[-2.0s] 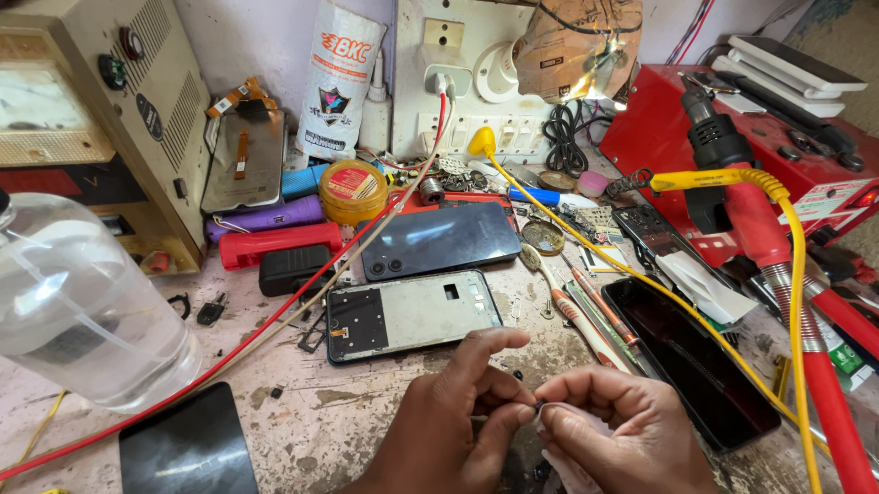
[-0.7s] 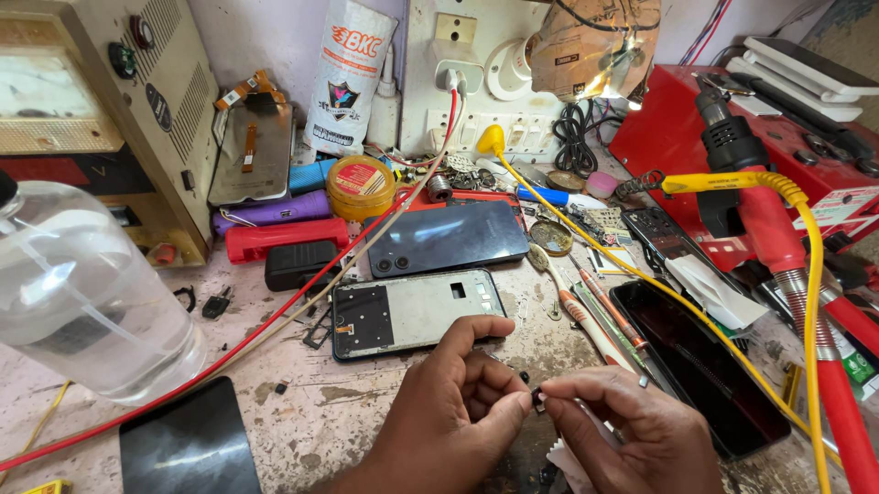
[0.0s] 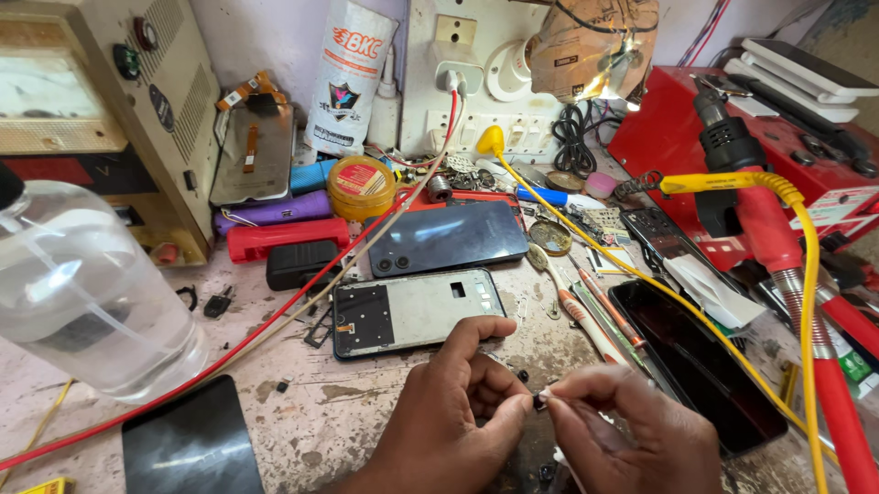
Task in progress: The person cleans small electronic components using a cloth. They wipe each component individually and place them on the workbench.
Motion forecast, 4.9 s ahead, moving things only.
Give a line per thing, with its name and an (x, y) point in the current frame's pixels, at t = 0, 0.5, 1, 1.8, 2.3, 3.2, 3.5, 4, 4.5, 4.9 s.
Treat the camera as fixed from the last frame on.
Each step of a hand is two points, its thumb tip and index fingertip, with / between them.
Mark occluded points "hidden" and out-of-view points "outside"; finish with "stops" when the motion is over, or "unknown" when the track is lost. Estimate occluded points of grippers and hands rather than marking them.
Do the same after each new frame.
pale pink cleaning cloth: (566, 458) (594, 431) (597, 432) (599, 431) (595, 428) (598, 427) (601, 430) stops
right hand: (553, 400)/(566, 389) (550, 404)/(596, 396) (555, 411)/(600, 401) (550, 400)/(600, 398) (550, 402)/(600, 397) (554, 398)/(602, 397) (558, 396)/(611, 389) (566, 399)/(613, 395) (552, 408)/(595, 402) (549, 410)/(592, 398)

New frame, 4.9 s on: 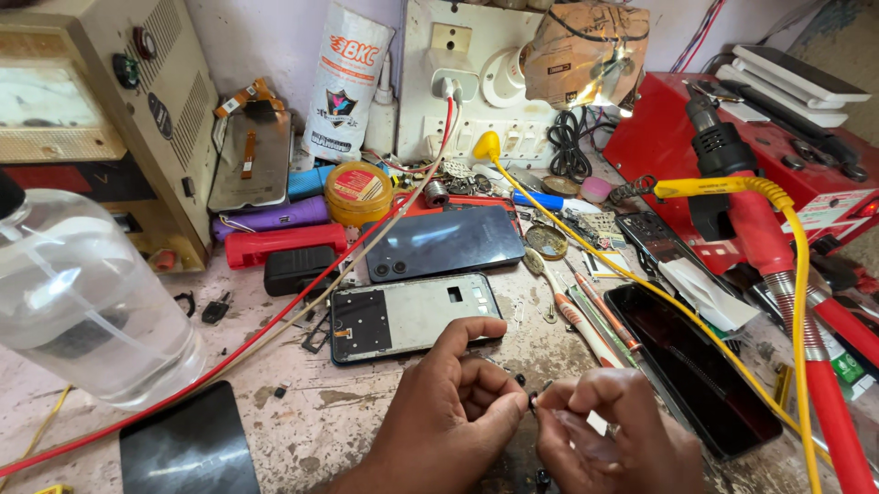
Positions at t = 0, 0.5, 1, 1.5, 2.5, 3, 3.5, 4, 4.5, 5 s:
pale pink cleaning cloth: (591, 438) (591, 435) (597, 424) (589, 424) (564, 391) (549, 425) (535, 426) (600, 434) (587, 433) (590, 433)
small black camera module: (533, 402) (534, 402) (530, 394) (526, 395) (529, 401) (542, 412) (519, 382) (519, 381) (526, 383) (540, 389)
left hand: (517, 400)/(501, 336) (521, 400)/(504, 334) (514, 393)/(501, 333) (514, 395)/(502, 334) (513, 399)/(510, 341) (524, 416)/(523, 340) (502, 384)/(501, 321) (504, 383)/(500, 325) (510, 387)/(506, 331) (519, 399)/(528, 358)
right hand: (545, 413)/(587, 401) (541, 399)/(589, 391) (621, 365)/(643, 357) (589, 384)/(589, 358) (598, 390)/(607, 343) (589, 414)/(583, 343) (564, 426)/(555, 396) (643, 378)/(631, 385) (612, 395)/(605, 371) (604, 404)/(593, 389)

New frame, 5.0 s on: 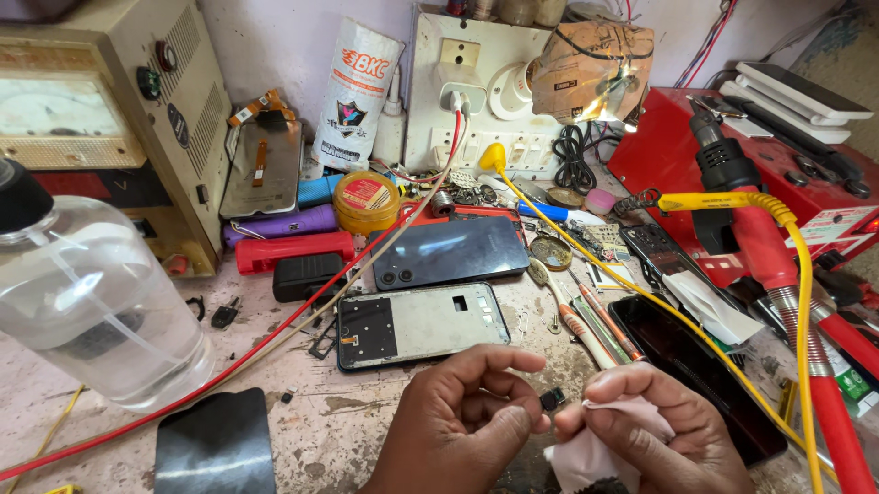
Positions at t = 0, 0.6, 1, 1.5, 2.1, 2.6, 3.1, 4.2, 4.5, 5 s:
pale pink cleaning cloth: (596, 447) (603, 461) (603, 448) (613, 439) (620, 446) (618, 445) (618, 449) (597, 451) (604, 454) (597, 450)
left hand: (526, 412)/(535, 371) (526, 406)/(546, 386) (535, 418)/(546, 392) (538, 430)/(548, 400) (544, 428)/(547, 405) (543, 425)/(551, 405) (544, 429)/(551, 407) (537, 420)/(547, 399) stops
right hand: (610, 419)/(599, 403) (590, 435)/(575, 406) (579, 427)/(578, 403) (568, 425)/(573, 403) (567, 433)/(569, 414) (570, 434)/(576, 414) (567, 425)/(578, 413) (563, 420)/(573, 408) stops

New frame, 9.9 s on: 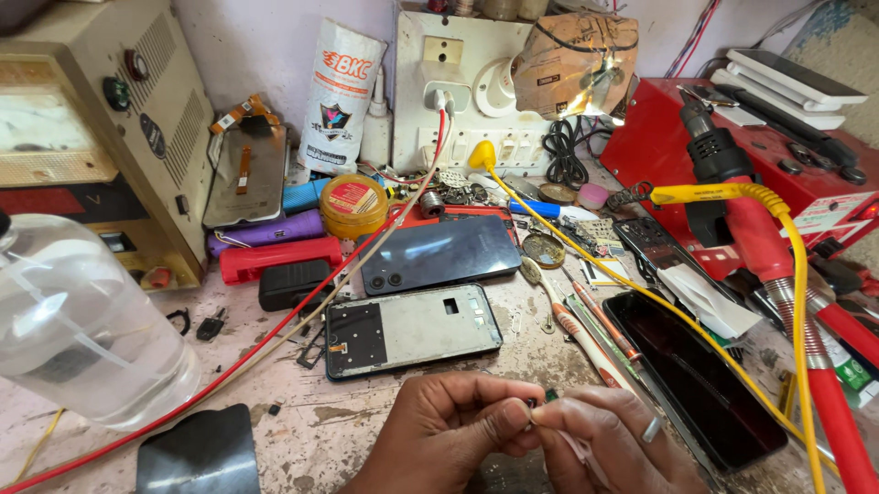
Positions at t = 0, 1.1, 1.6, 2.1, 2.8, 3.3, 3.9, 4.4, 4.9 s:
pale pink cleaning cloth: (581, 450) (595, 436) (602, 435) (609, 438) (572, 392) (617, 424) stops
small black camera module: (530, 405) (523, 402) (529, 409) (537, 415) (527, 410) (530, 409) hidden hidden (495, 475)
left hand: (518, 410)/(533, 398) (511, 404)/(530, 394) (515, 410)/(531, 397) (527, 425)/(536, 407) (519, 415)/(530, 402) (518, 416)/(530, 401) (516, 477)/(524, 478) (496, 469)/(500, 450) (496, 400)/(497, 405)
right hand: (541, 418)/(554, 407) (577, 418)/(579, 404) (575, 422)/(575, 403) (559, 422)/(573, 407) (573, 409)/(575, 377) outside/(554, 480) outside/(559, 468) outside/(547, 482) outside/(548, 484)

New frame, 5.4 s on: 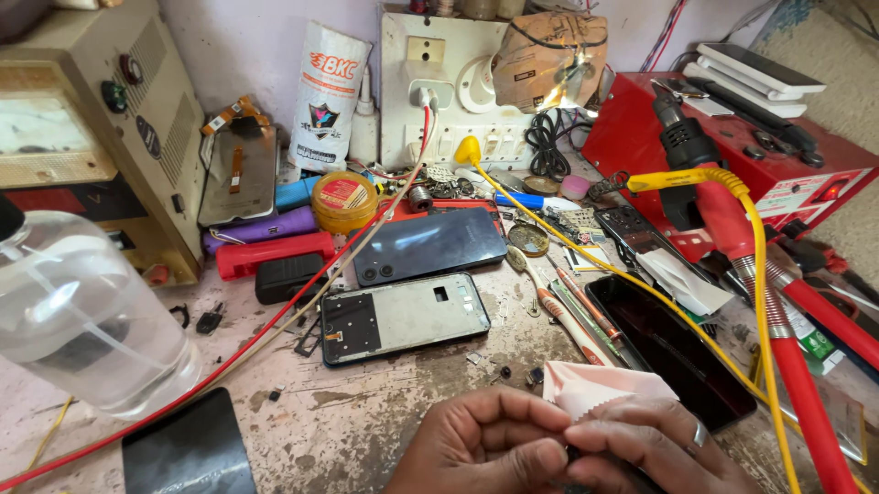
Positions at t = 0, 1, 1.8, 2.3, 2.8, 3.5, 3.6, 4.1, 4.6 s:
pale pink cleaning cloth: (602, 388) (641, 406) (557, 444) (575, 452) (570, 449) (563, 446) (558, 441) (596, 382) (593, 364)
small black camera module: (570, 451) (557, 435) (553, 413) (553, 429) (554, 414) (558, 417) (553, 414) (546, 417) (551, 424)
left hand: (548, 451)/(556, 424) (538, 430)/(547, 419) (536, 434)/(536, 415) (534, 431)/(540, 415) (536, 433)/(536, 413) (538, 435)/(539, 415) (536, 434)/(536, 414) (524, 411)/(531, 403) (528, 416)/(532, 391)
right hand: (577, 465)/(585, 430) (681, 379)/(675, 382) (560, 452)/(556, 436) (570, 460)/(584, 433) unknown

